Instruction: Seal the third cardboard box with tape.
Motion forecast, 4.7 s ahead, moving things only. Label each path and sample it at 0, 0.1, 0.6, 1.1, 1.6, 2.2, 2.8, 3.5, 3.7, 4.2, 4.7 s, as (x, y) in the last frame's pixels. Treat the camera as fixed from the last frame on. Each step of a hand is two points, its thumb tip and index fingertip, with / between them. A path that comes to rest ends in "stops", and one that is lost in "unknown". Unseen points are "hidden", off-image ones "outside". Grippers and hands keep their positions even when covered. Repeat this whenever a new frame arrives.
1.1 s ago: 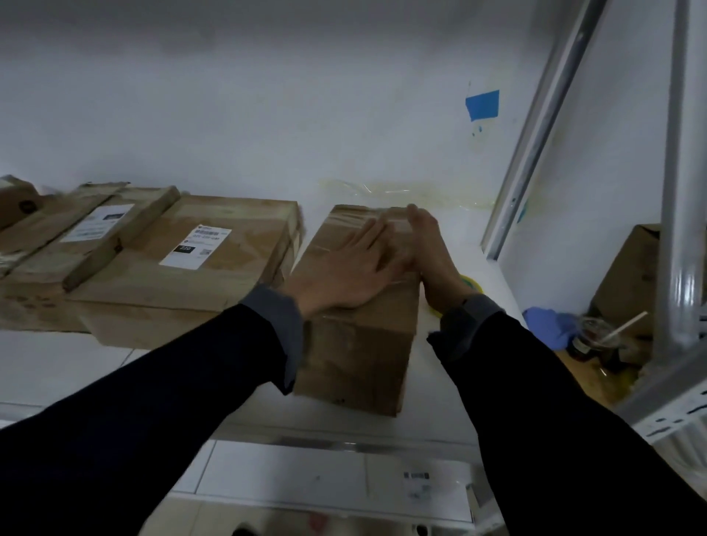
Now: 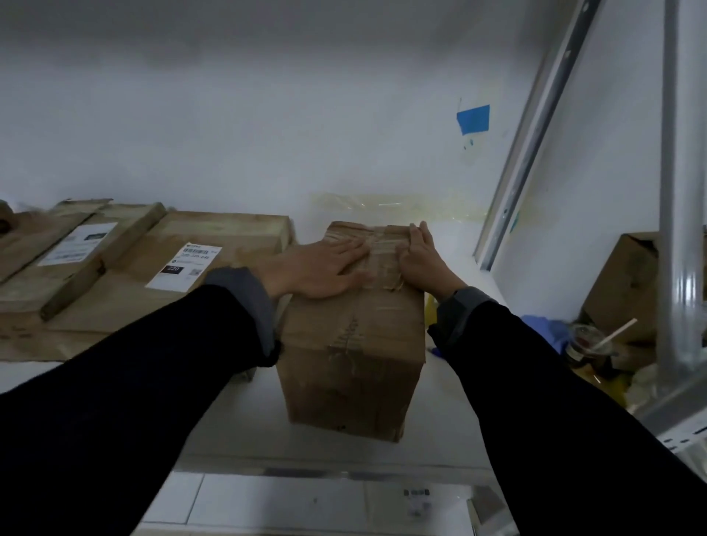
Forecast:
narrow brown cardboard box with tape and a white label: (353, 329) (353, 328) (353, 332) (331, 318) (322, 311) (332, 313) (346, 297) (358, 309) stops
left hand: (376, 275)/(371, 244) (364, 254)/(347, 241) (355, 236)/(344, 217) (327, 233)/(310, 221) (302, 241)/(300, 269) (323, 248)/(291, 253) (385, 210)/(355, 188) (379, 273)/(350, 231) (376, 274)/(348, 234) (370, 255)/(367, 235) (373, 282)/(374, 253)
right hand: (407, 247)/(411, 240) (409, 248)/(411, 244) (368, 224)/(377, 206) (411, 267)/(414, 276) (377, 258)/(383, 275) (386, 272)/(385, 278) (408, 263)/(387, 282) (374, 216)/(392, 202) (347, 243)/(363, 223) (392, 244)/(386, 235) (389, 235)/(403, 225)

